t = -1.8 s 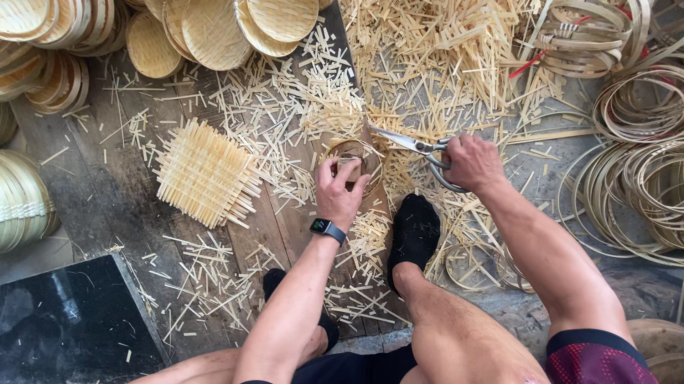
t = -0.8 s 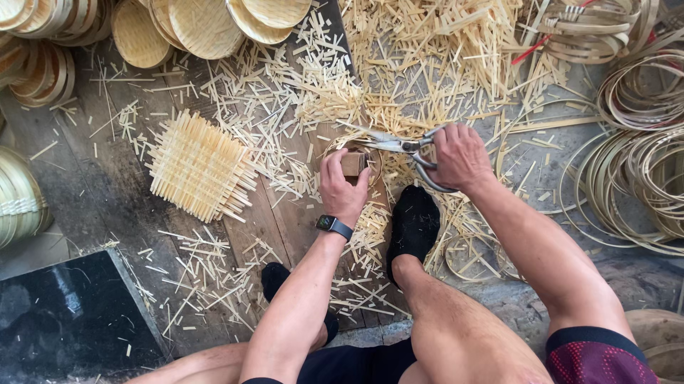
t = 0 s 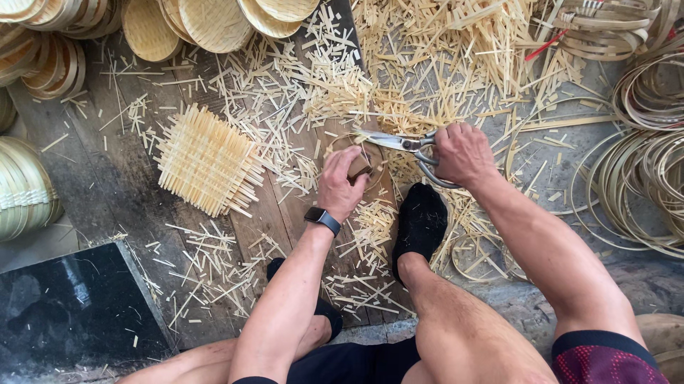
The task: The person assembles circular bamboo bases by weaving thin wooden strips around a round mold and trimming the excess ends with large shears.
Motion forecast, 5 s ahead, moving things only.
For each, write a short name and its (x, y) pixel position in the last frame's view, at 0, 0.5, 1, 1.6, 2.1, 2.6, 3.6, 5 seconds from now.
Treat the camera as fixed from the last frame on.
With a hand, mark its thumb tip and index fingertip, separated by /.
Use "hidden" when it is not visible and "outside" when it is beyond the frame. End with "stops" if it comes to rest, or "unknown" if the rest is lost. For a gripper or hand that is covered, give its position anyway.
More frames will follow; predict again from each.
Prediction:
large metal shears: (411, 144) (405, 144) (407, 143) (421, 134) (418, 155) (444, 132) (470, 115) (470, 115)
round wooden mold with block handle: (357, 165) (359, 169) (357, 168) (361, 164) (356, 165) (361, 167) (368, 171) (372, 177)
round woven bamboo base: (356, 164) (358, 167) (355, 166) (359, 163) (356, 164) (362, 167) (369, 173) (361, 171)
left hand: (364, 175)/(358, 149) (362, 181)/(372, 159) (363, 182)/(372, 163) (360, 181)/(372, 166) (371, 173)/(351, 146) (374, 176)/(357, 147) (340, 164)/(344, 162) (344, 162)/(353, 153)
right hand: (436, 151)/(448, 141) (424, 161)/(441, 143) (436, 154)/(446, 142) (442, 148)/(457, 146) (422, 174)/(449, 154) (456, 149)/(476, 147) (395, 172)/(397, 175) (366, 188)/(388, 170)

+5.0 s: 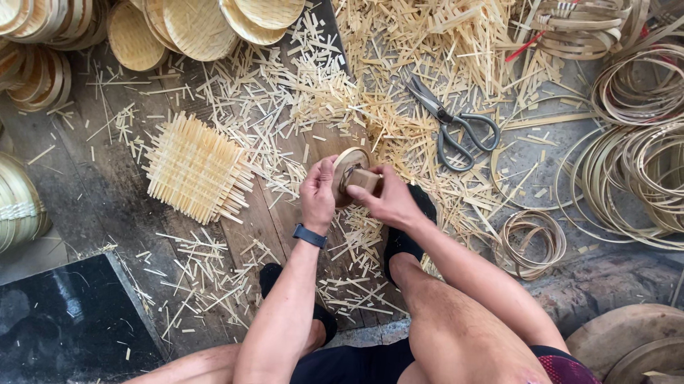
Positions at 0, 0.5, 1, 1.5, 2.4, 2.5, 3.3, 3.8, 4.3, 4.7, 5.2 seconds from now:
round wooden mold with block handle: (357, 179) (404, 168) (389, 182) (361, 180) (340, 165) (341, 165) hidden hidden hidden hidden hidden
round woven bamboo base: (345, 173) (328, 176) (274, 116) hidden hidden hidden hidden hidden hidden hidden hidden
woven bamboo mat: hidden hidden hidden hidden (183, 166) (179, 168) (330, 175) (341, 160) (347, 149) stops
bunch of small bamboo hoops: (531, 243) (531, 243) (531, 243) (531, 243) (531, 243) (531, 243) (531, 243) (531, 243) (548, 237) (580, 204) (594, 118)
left hand: (328, 164)/(337, 155) (289, 153)/(314, 156) (226, 97)/(244, 99) (336, 165)/(351, 172) (223, 184)/(219, 178) (204, 181)/(204, 178) (311, 180)/(289, 166) (303, 172)/(294, 156) (266, 159)/(249, 150) (263, 162)/(251, 154) (256, 162)/(245, 155)
right hand: (351, 190)/(372, 172) (424, 162)/(403, 175) (403, 176)/(399, 179) (382, 176)/(368, 169) (371, 167)/(366, 171) (376, 163)/(370, 172) (366, 164)/(366, 156) (410, 154)/(413, 148) (494, 249)/(544, 239) (535, 212)/(550, 208) (578, 139)/(586, 140)

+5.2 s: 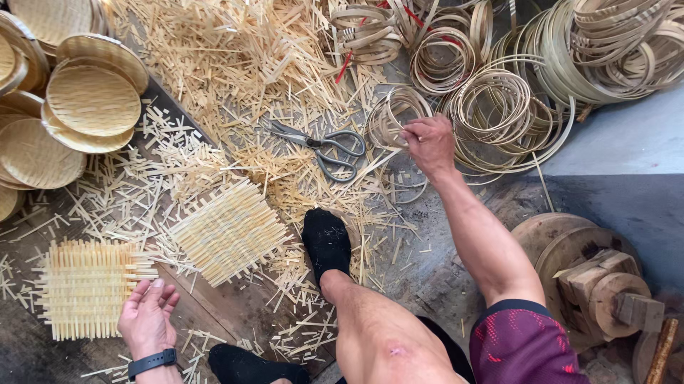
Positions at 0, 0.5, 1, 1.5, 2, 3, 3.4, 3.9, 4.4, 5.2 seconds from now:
thin bamboo hoop: hidden (249, 214) (259, 305) (259, 292) (199, 275) (213, 236) (239, 222) (243, 216) stops
left hand: (160, 283)/(148, 282) (229, 196)/(243, 177) (159, 257)/(204, 260) (139, 257)/(191, 280) (121, 263)/(146, 268) (140, 232)/(169, 233) (215, 233)/(208, 229) (222, 231)/(212, 227) (226, 232)/(217, 229) (224, 231)/(217, 231)
right hand: (401, 136)/(406, 133) (291, 255)/(282, 237) (225, 290)/(193, 288) (197, 293)/(181, 286) (173, 223)/(186, 242) (229, 208)/(230, 203) (256, 201)/(258, 195) (258, 197)/(259, 189) (259, 197)/(263, 189) (256, 203)/(259, 197)

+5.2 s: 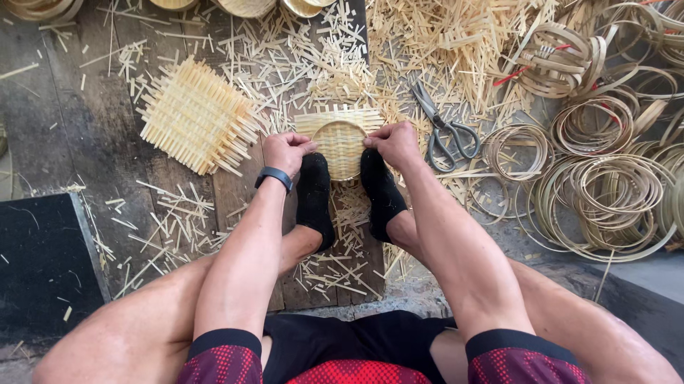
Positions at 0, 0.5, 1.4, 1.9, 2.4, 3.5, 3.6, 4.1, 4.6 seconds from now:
large metal shears: (439, 123) (439, 123) (439, 123) (439, 123) (426, 141) (402, 145) (402, 142) (397, 150) (386, 147)
woven bamboo mat: (339, 141) (350, 139) (342, 135) (365, 151) (358, 133) (354, 132) (355, 131) (353, 132) (355, 138)
left hand: (315, 145)/(308, 141) (344, 112)/(343, 113) (337, 126)/(334, 105) (318, 149)/(327, 153) (346, 170)/(354, 140) (327, 158)/(343, 137) (326, 157)/(343, 136) (342, 159)/(335, 132) (332, 162)/(348, 144)
right hand: (365, 141)/(369, 139) (341, 171)/(339, 184) (429, 89)/(429, 111) (461, 164)/(464, 164) (429, 166)/(440, 153) (410, 159)/(427, 152) (405, 160)/(425, 146) (404, 163)/(422, 155) (401, 160)/(414, 150)

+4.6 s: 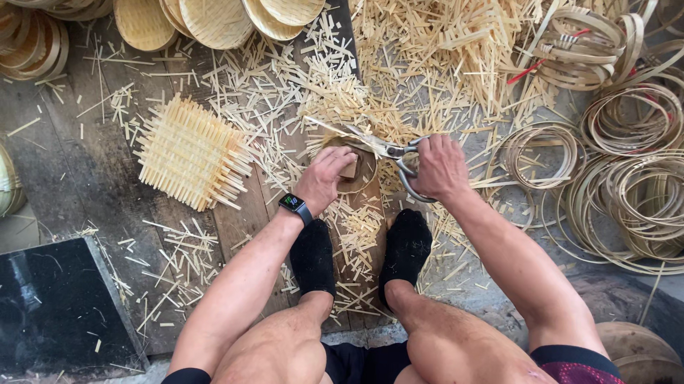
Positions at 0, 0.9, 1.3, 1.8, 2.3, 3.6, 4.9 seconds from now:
large metal shears: (398, 151) (399, 152) (398, 152) (403, 150) (407, 148) (441, 124) (445, 126)
round wooden mold with block handle: (349, 165) (343, 164) (346, 163) (343, 163) (342, 165) (349, 179) (357, 182)
woven bamboo mat: (349, 164) (343, 162) (346, 163) (343, 163) (342, 165) (349, 179) (357, 183)
thin bamboo hoop: (349, 165) (343, 164) (346, 163) (343, 163) (342, 165) (348, 179) (357, 183)
left hand: (336, 175)/(352, 156) (336, 173)/(354, 153) (353, 180)/(360, 153) (337, 181)/(357, 152) (338, 183)/(358, 170) (353, 169)/(334, 147) (339, 190)/(343, 183)
right hand: (416, 164)/(431, 152) (423, 159)/(433, 154) (419, 162)/(432, 154) (427, 158)/(439, 152) (429, 159)/(441, 154) (427, 161)/(444, 142) (377, 185)/(378, 190)

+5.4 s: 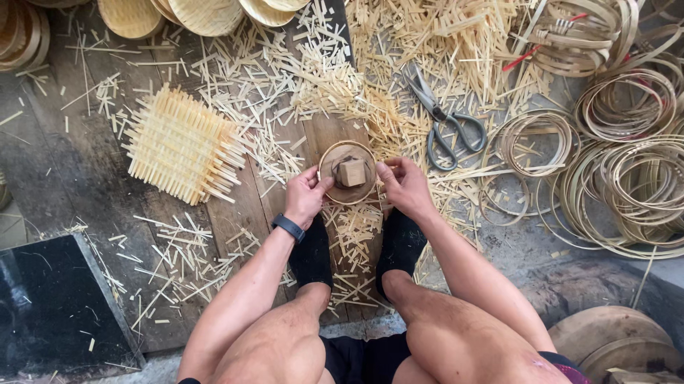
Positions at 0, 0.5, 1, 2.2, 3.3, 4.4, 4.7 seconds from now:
round wooden mold with block handle: (348, 173) (338, 174) (330, 177) (327, 175) (329, 169) (322, 163) (322, 163)
woven bamboo mat: (348, 173) (336, 174) (332, 177) (316, 173) hidden hidden hidden
thin bamboo hoop: (348, 173) (336, 174) (332, 177) (318, 174) hidden hidden hidden
woven bamboo mat: hidden hidden hidden hidden (181, 146) (214, 144) (209, 100)
left hand: (333, 179)/(330, 162) (306, 162)/(318, 164) (304, 187)/(302, 171) (289, 153)/(308, 167) (305, 160)/(299, 149) (188, 155)/(191, 160) (226, 172)/(228, 170)
right hand: (374, 172)/(383, 171) (339, 195)/(357, 156) (360, 183)/(363, 171) (336, 171)/(346, 174) (354, 162)/(349, 162) (373, 149)/(367, 153) (374, 143)/(357, 151)

